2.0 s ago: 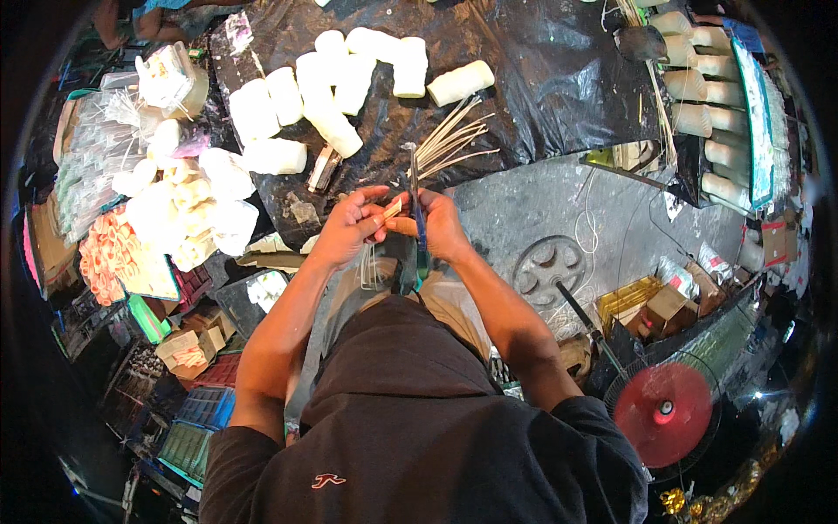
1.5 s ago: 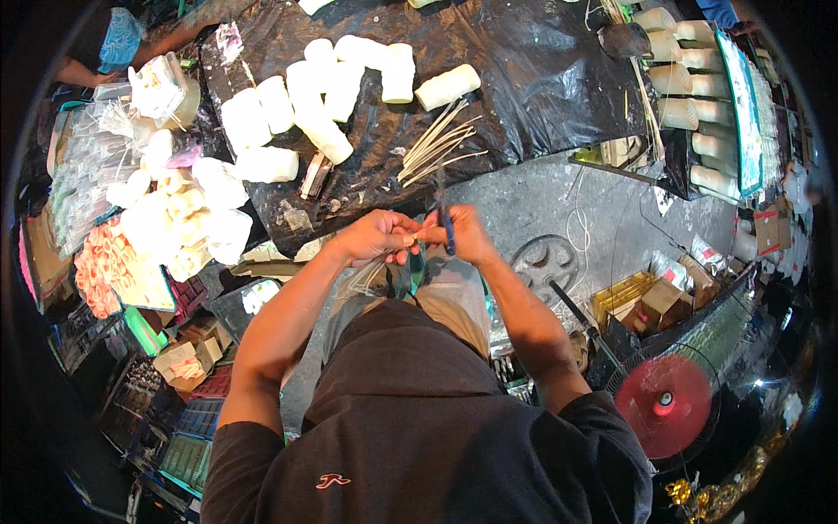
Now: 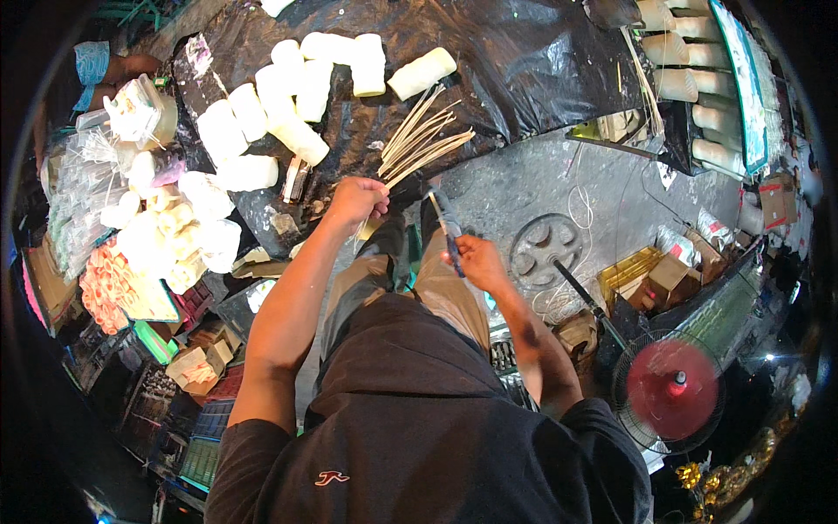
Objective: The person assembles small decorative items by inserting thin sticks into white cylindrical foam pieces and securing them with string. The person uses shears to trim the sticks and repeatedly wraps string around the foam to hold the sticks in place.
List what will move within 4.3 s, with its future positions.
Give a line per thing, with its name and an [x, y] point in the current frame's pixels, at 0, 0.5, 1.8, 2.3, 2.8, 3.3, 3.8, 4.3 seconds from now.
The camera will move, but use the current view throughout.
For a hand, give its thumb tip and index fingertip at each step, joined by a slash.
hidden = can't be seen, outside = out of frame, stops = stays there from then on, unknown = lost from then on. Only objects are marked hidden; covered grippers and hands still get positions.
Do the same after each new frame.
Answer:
blue-handled shears: [449, 236] [403, 235] [383, 221] [383, 219] [384, 216] [385, 219] [387, 213] [384, 205]
bundle of thin sticks: [419, 141] [419, 142] [404, 137] [402, 139] [401, 138] [400, 139] [402, 139] [406, 134]
bunch of trimmed stick ends: [365, 225] hidden hidden hidden hidden hidden hidden [361, 197]
left hand: [387, 190]/[388, 193] [383, 190]/[386, 188] [367, 195]/[367, 184] [364, 194]/[367, 183] [364, 194]/[367, 183] [363, 193]/[368, 181] [363, 193]/[368, 180] [357, 203]/[363, 191]
right hand: [442, 252]/[450, 253] [396, 244]/[397, 249] [364, 229]/[375, 240] [364, 224]/[378, 239] [364, 220]/[379, 238] [365, 219]/[380, 238] [364, 215]/[377, 232] [363, 214]/[379, 230]

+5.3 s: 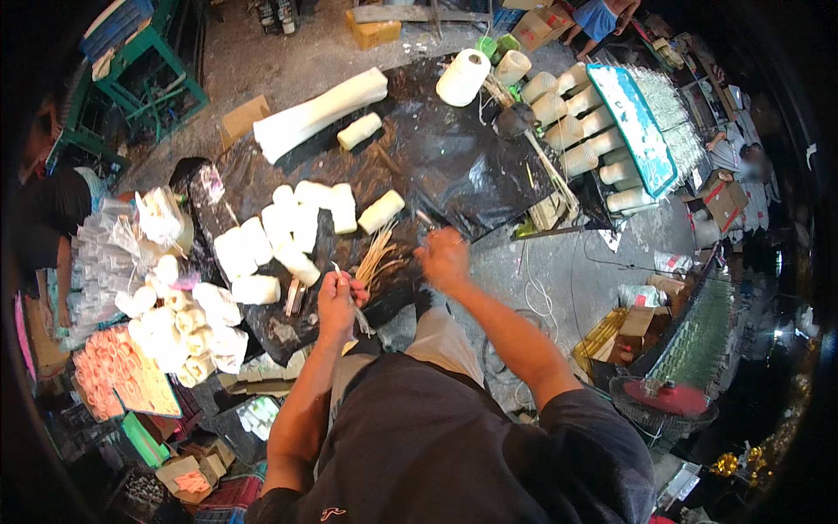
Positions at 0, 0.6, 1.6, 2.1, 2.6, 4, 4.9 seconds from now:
blue-handled shears: [429, 228] [444, 250] stops
bundle of thin sticks: [377, 257] [377, 257] [377, 257] [385, 257] [388, 247] [418, 222] [413, 241]
bunch of trimmed stick ends: [354, 304] [439, 192] hidden hidden hidden hidden hidden
left hand: [347, 276]/[353, 276] [422, 184]/[424, 183] [385, 305]/[350, 289] [382, 294]/[364, 280] [384, 278]/[379, 279] [424, 236]/[416, 229] [362, 142]/[359, 121]
right hand: [419, 254]/[425, 242] [459, 193]/[449, 194] [500, 45]/[500, 44] [492, 44]/[497, 30] [435, 231]/[431, 223] [469, 160]/[468, 161] [472, 184]/[469, 182]

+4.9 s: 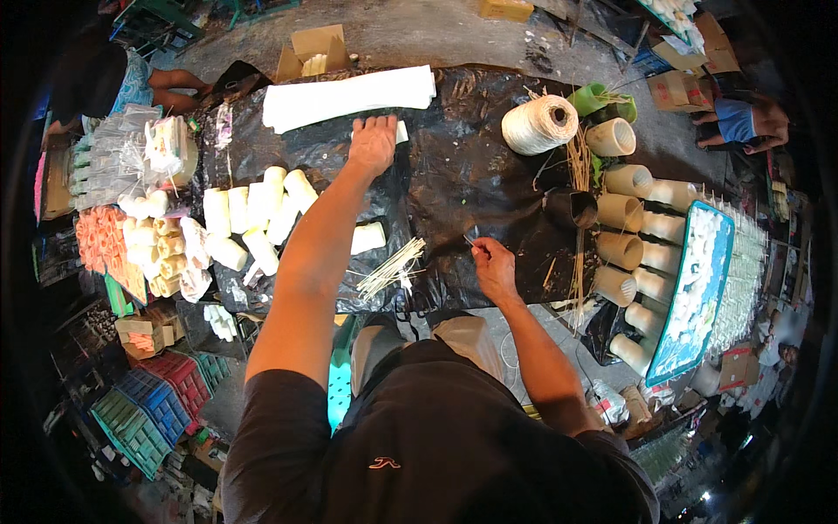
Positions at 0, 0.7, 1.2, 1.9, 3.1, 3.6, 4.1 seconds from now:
white hollow foam cylinder: [390, 132] [376, 246] [321, 269] [292, 295] [281, 300] stops
single thin stick: [473, 244] hidden hidden [414, 329] [383, 303] [380, 291] [377, 275]
left hand: [385, 142]/[391, 116] [353, 248]/[354, 213] [331, 275]/[327, 251] [298, 297]/[287, 276] [291, 302]/[274, 279] stops
right hand: [477, 248]/[477, 243] [390, 261]/[404, 230] [393, 294]/[397, 256] [329, 312]/[318, 307] [315, 312]/[299, 300] [304, 311]/[293, 305] [302, 314]/[297, 306]

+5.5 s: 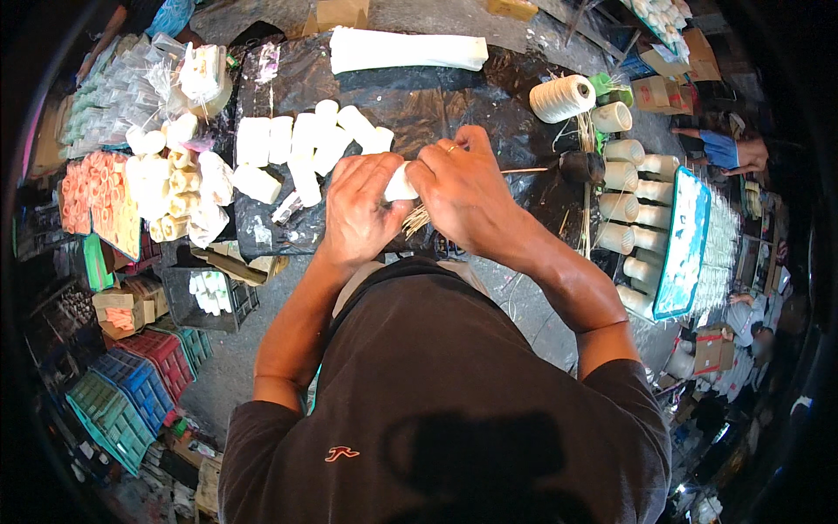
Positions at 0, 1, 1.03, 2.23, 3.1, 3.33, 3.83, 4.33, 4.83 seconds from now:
white hollow foam cylinder: [401, 183] [403, 173] [401, 170] [372, 143] [375, 137] [373, 135] [336, 145] [318, 135] [295, 107]
single thin stick: [519, 170] hidden hidden hidden hidden [325, 94] [297, 96] [277, 98] [261, 101]
left hand: [399, 196]/[400, 161] [400, 186]/[400, 150] [399, 185]/[400, 150] [349, 117]/[358, 115] [357, 121]/[372, 123] [348, 114]/[354, 109] [323, 139]/[319, 136] [311, 140]/[310, 142] [303, 130]/[303, 129]
right hand: [428, 186]/[425, 181] [427, 183]/[428, 181] [429, 182]/[430, 179] [396, 149]/[392, 143] [388, 142]/[380, 140] [399, 146]/[394, 131] [394, 156]/[386, 150] [383, 126]/[382, 123] [310, 123]/[315, 100]

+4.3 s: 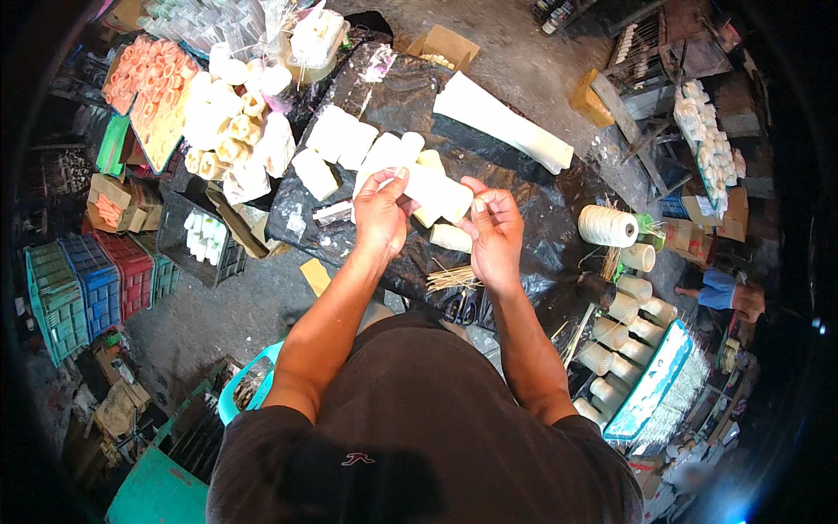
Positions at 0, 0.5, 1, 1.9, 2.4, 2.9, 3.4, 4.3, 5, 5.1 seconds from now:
white hollow foam cylinder: [437, 193] [404, 135] [375, 94] stops
white hollow foam cylinder: [333, 134] [333, 134] [333, 134] [368, 227] [422, 247] [444, 264] [431, 253] [453, 279] stops
single thin stick: [382, 110] [362, 100] hidden hidden hidden hidden hidden hidden hidden hidden
single thin stick: hidden hidden hidden [450, 268] [506, 247] [484, 253] [523, 293] hidden hidden hidden
left hand: [399, 171]/[396, 171] [384, 149]/[383, 147] [337, 177]/[327, 166] [351, 242]/[350, 214] [441, 241]/[448, 220] [474, 264]/[476, 259] [446, 264]/[450, 224] [437, 280]/[470, 257] [441, 283]/[468, 234] [442, 286]/[469, 236]
right hand: [476, 200]/[476, 198] [399, 151]/[413, 131] [378, 115]/[394, 90] [450, 266]/[452, 264] [507, 226]/[500, 219] [484, 272]/[483, 263] [504, 284]/[505, 275] [487, 305]/[490, 298] [473, 310]/[477, 299] [474, 309]/[479, 300]

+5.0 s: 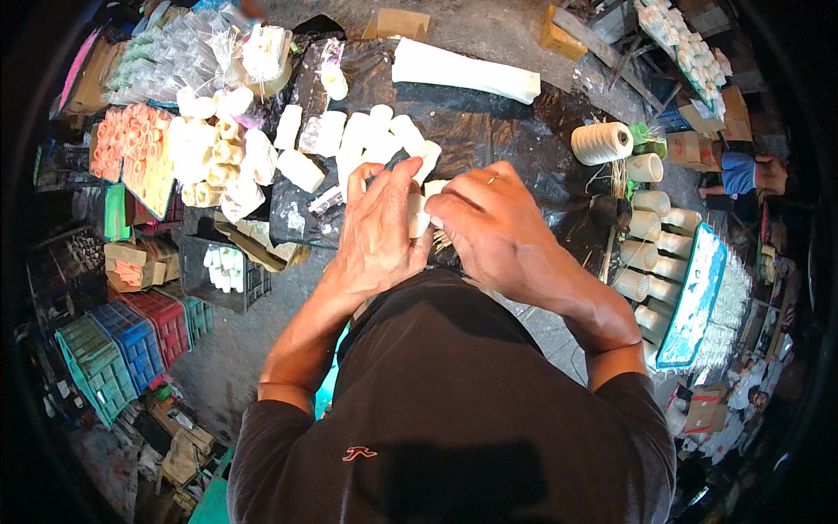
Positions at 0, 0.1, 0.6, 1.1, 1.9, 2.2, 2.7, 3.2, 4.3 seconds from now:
white hollow foam cylinder: [418, 214] [420, 215] [410, 217] [392, 190] [372, 160] [391, 176] [403, 180] [396, 178] [375, 159]
left hand: [418, 222]/[420, 159] [421, 224]/[420, 160] [412, 223]/[409, 158] [413, 212]/[406, 152] [357, 137]/[379, 127] [364, 154]/[382, 139] [369, 167]/[387, 157] [371, 158]/[393, 150] [349, 156]/[355, 152]
right hand: [448, 232]/[447, 220] [448, 231]/[449, 219] [434, 228]/[433, 215] [417, 226]/[418, 214] [384, 170]/[387, 169] [409, 177]/[407, 174] [418, 186]/[411, 178] [400, 181]/[391, 173] [382, 184]/[397, 145]

